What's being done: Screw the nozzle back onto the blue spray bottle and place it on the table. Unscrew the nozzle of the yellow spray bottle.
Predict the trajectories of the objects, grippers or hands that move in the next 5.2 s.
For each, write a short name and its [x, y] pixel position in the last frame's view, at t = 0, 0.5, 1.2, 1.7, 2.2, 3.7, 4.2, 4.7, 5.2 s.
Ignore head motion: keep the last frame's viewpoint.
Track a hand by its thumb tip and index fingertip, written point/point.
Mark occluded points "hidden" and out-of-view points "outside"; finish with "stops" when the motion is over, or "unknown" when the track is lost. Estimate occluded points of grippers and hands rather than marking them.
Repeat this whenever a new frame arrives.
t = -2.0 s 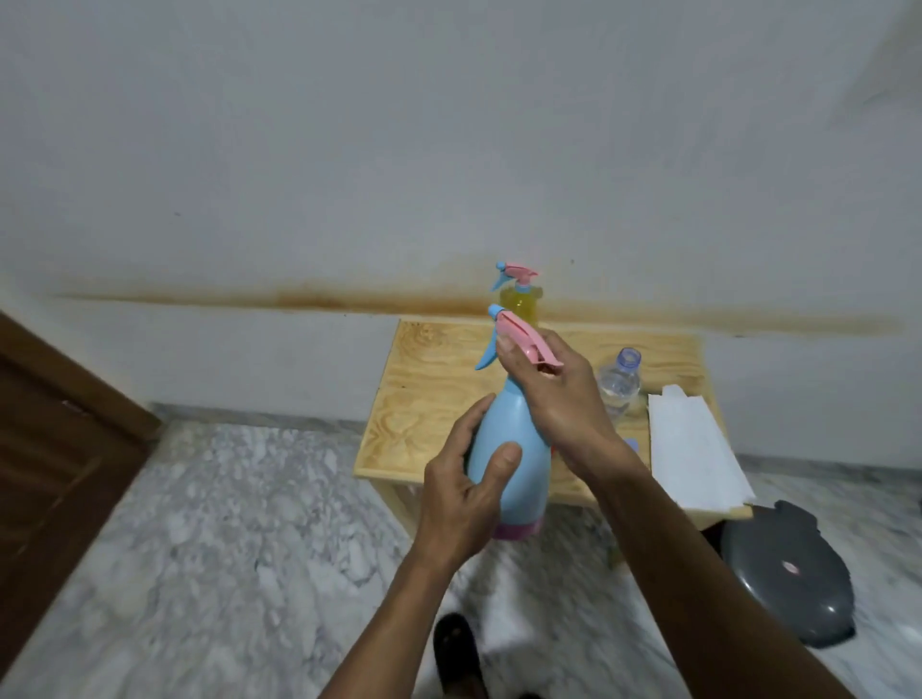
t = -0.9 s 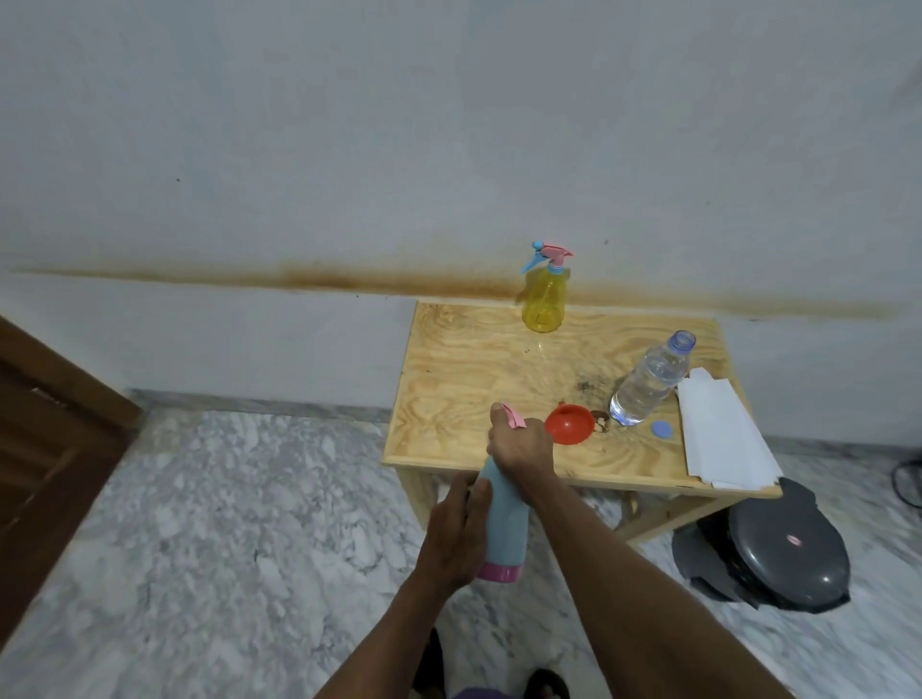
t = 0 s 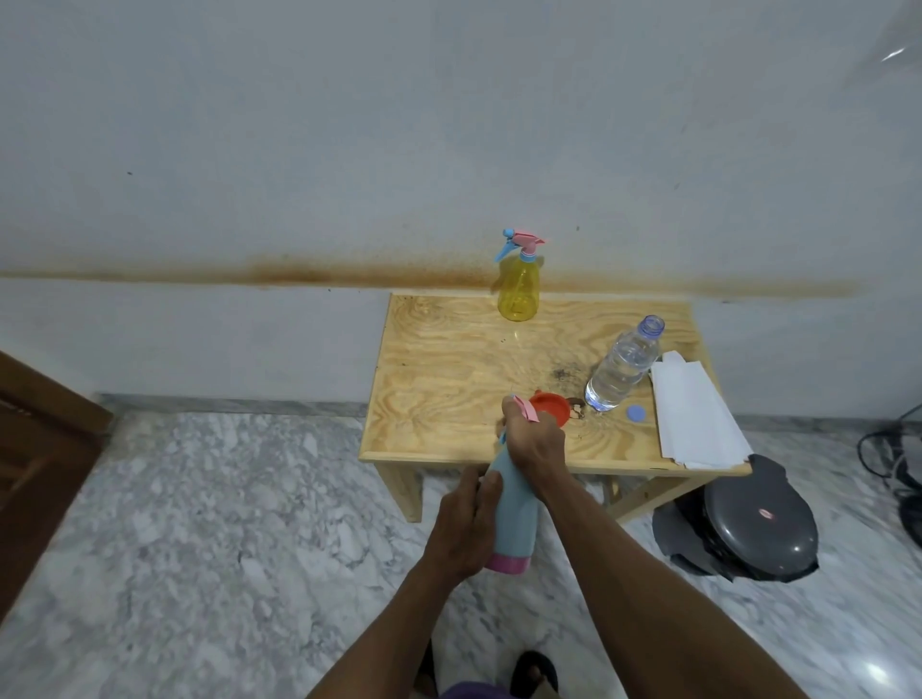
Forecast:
blue spray bottle: [514, 509] [538, 521] [556, 519] [486, 402] [433, 297] [438, 287] stops
yellow spray bottle: [519, 291] [519, 291] [519, 291] [519, 291] [519, 291] [519, 291] [515, 292] [518, 299] [502, 352]
pink and blue spray nozzle with tube: [524, 241] [524, 241] [524, 241] [524, 241] [524, 241] [524, 241] [525, 241] [517, 212] [503, 240]
left hand: [494, 473]/[500, 477] [522, 487]/[526, 485] [548, 493]/[542, 481] [500, 389]/[478, 374] [448, 291]/[428, 283] [513, 308]/[484, 299] [525, 290]/[512, 271] [529, 278]/[500, 269] [500, 321]/[486, 300]
right hand: [511, 398]/[507, 433] [531, 407]/[532, 430] [536, 404]/[534, 439] [468, 340]/[475, 349] [432, 263]/[441, 260] [531, 256]/[555, 243] [525, 256]/[532, 254] [519, 242]/[522, 242] [504, 275]/[503, 279]

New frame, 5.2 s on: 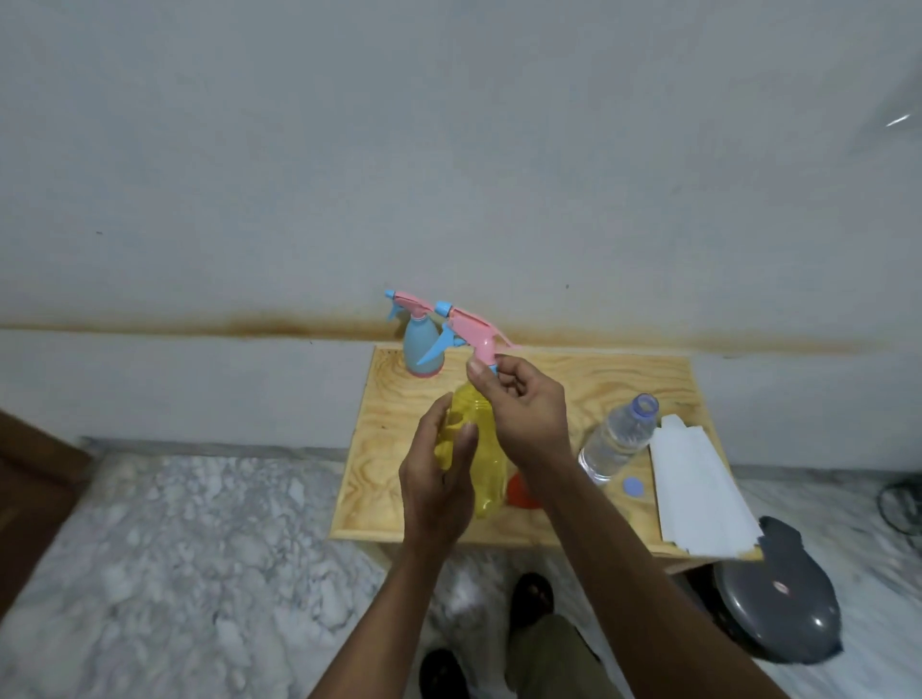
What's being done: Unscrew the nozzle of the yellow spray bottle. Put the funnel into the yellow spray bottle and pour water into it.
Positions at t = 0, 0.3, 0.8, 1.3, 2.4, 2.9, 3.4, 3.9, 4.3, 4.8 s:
yellow spray bottle: [474, 447] [480, 456] [479, 461] [462, 453] [455, 448] [451, 448] [431, 459] [409, 453] [426, 461] [439, 472]
pink and blue spray nozzle with tube: [471, 330] [469, 332] [477, 329] [466, 324] [456, 319] [442, 319] [520, 250] [494, 389] [476, 421] [478, 421]
left hand: [467, 422]/[454, 391] [468, 434]/[454, 399] [470, 430]/[454, 394] [451, 421]/[439, 386] [442, 419]/[425, 383] [444, 428]/[421, 390] [432, 453]/[402, 411] [415, 440]/[389, 415] [437, 451]/[414, 426] [450, 468]/[428, 430]
right hand: [474, 366]/[474, 368] [476, 363]/[471, 370] [484, 362]/[484, 359] [464, 359]/[476, 353] [449, 340]/[463, 332] [442, 345]/[447, 350] [512, 288]/[515, 293] [498, 406]/[500, 423] [483, 436]/[490, 450] [489, 432]/[497, 434]

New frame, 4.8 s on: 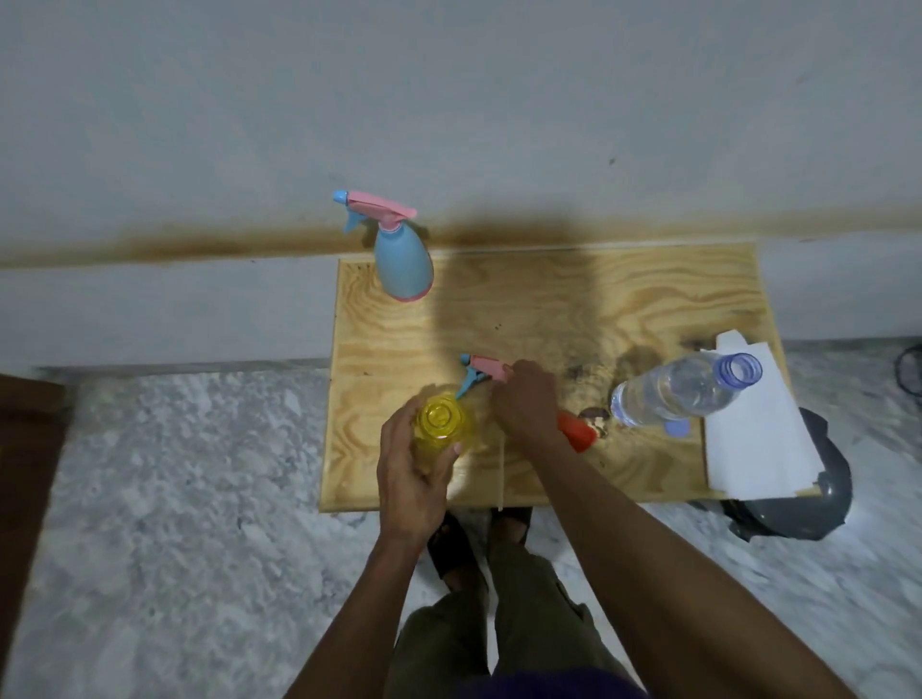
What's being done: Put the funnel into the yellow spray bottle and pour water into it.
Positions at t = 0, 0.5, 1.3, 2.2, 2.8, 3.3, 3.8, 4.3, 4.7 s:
yellow spray bottle: [442, 428] [454, 441] [453, 439] [447, 451] [446, 454] [469, 449] stops
red funnel: [578, 431] [555, 442] [474, 389] [455, 414] [454, 413] [453, 414] [463, 425] [461, 416] [462, 409]
clear plastic water bottle: [680, 391] [680, 391] [680, 391] [680, 391] [680, 391] [680, 391] [683, 390] [614, 368] [563, 389]
left hand: [456, 444]/[423, 399] [467, 453]/[431, 406] [478, 459]/[445, 417] [477, 453]/[445, 421] [475, 452]/[442, 417] [495, 481]/[386, 405] [509, 464]/[409, 405] [505, 455]/[412, 388] [498, 448]/[425, 382]
right hand: [501, 380]/[511, 377] [565, 428]/[559, 450] [520, 384]/[516, 406] [494, 401]/[493, 430] [487, 398]/[491, 408] [664, 406]/[734, 420] [651, 391]/[719, 360] [579, 405]/[607, 323] [571, 429]/[557, 347]

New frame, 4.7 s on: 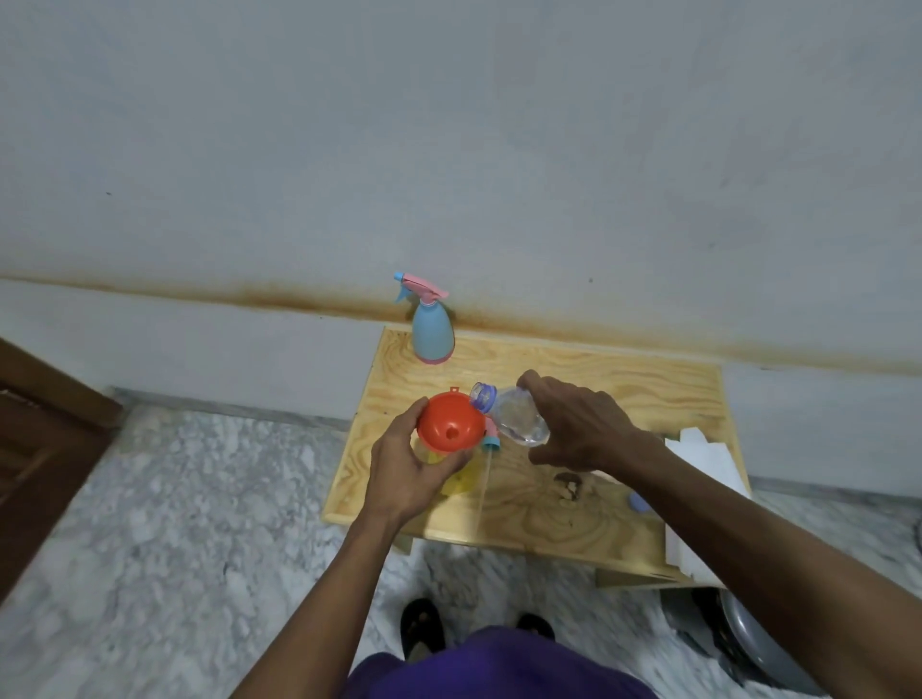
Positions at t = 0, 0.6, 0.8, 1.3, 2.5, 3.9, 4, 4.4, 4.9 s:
clear plastic water bottle: [527, 419] [524, 428] [526, 427] [534, 429] [515, 436] [617, 451] stops
right hand: [529, 451]/[525, 387] [526, 456]/[515, 389] [532, 454]/[517, 387] [537, 451]/[519, 383] [503, 465]/[510, 404] [596, 448]/[641, 429] [595, 447]/[641, 427] [593, 454]/[642, 428] [595, 456]/[640, 432]

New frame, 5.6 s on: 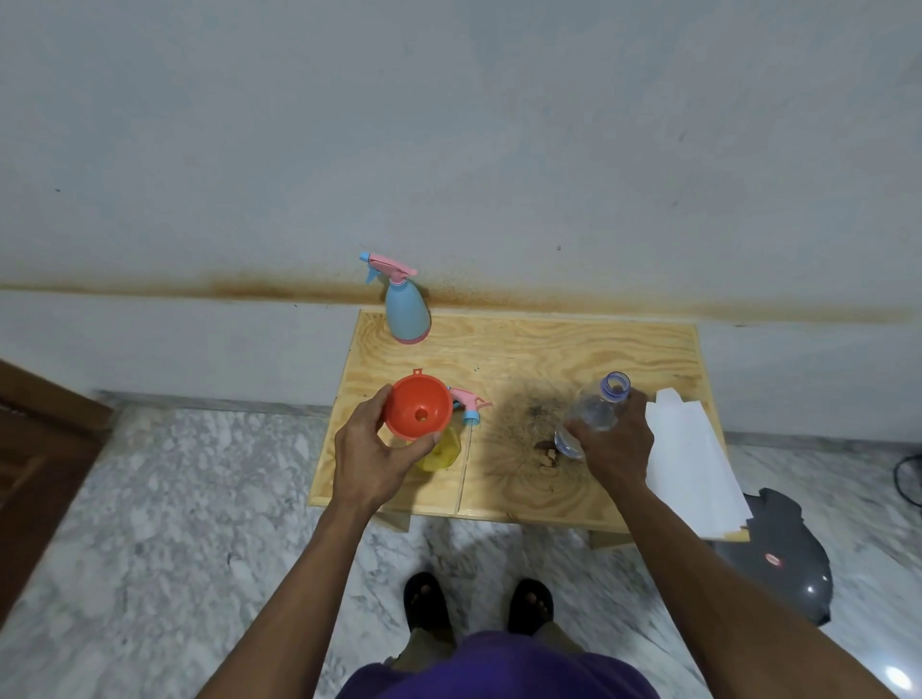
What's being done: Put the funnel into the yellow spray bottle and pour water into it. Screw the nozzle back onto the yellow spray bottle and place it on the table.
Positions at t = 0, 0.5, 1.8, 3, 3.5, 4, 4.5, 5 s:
yellow spray bottle: [436, 450] [436, 450] [436, 450] [414, 438] [412, 412] [461, 457] [448, 435] [418, 420]
pink and blue spray nozzle with tube: [465, 401] [465, 401] [465, 401] [457, 376] [524, 206] [623, 158] [470, 270] [406, 295]
red funnel: [418, 405] [418, 379] [526, 442] stops
left hand: [439, 437]/[391, 384] [445, 408]/[389, 359] [544, 463]/[515, 450] [428, 432]/[401, 403] [429, 411]/[398, 372] [480, 462]/[437, 407] [464, 441]/[424, 378] [423, 412]/[386, 361]
right hand: [569, 421]/[612, 394] [567, 422]/[607, 396] [587, 445]/[633, 424] [454, 387]/[478, 381] [507, 246]/[539, 232] [590, 236]/[654, 184] [455, 327]/[496, 275] [396, 340]/[423, 293]

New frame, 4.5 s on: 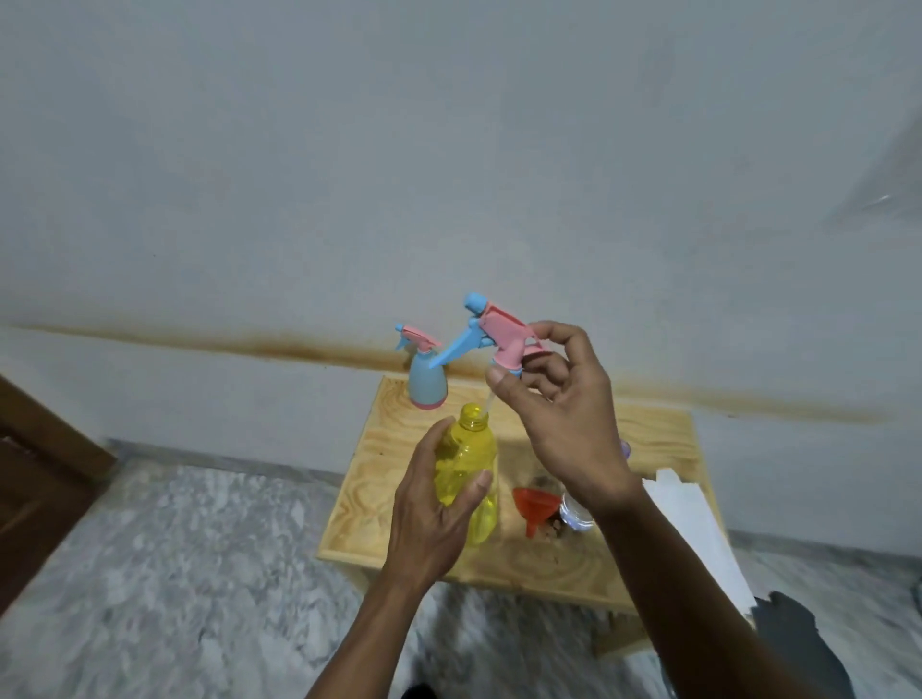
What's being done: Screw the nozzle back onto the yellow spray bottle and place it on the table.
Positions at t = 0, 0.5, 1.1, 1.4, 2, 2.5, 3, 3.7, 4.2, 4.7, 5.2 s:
yellow spray bottle: [468, 474] [444, 458] [444, 445] [450, 437] [452, 425] [453, 423] [450, 434] [455, 528] [483, 652] [460, 698] outside
pink and blue spray nozzle with tube: [503, 330] [450, 348] [466, 329] [480, 326] [481, 311] [466, 321] [452, 314] [483, 399] [508, 499] [492, 551] [474, 554]
left hand: [486, 473]/[456, 417] [453, 446]/[426, 401] [460, 431]/[433, 386] [461, 422]/[439, 374] [457, 395]/[441, 358] [448, 386]/[444, 353] [447, 397]/[441, 360] [460, 487]/[451, 464] [476, 594]/[475, 596] [435, 633]/[457, 688] [429, 688]/[416, 619]
right hand: [490, 371]/[522, 335] [439, 380]/[464, 346] [446, 365]/[453, 355] [450, 361]/[446, 359] [461, 340]/[456, 334] [466, 339]/[456, 333] [465, 347]/[453, 346] [445, 411]/[451, 403] [482, 493]/[469, 503] [468, 538]/[453, 565] [454, 543]/[440, 566]

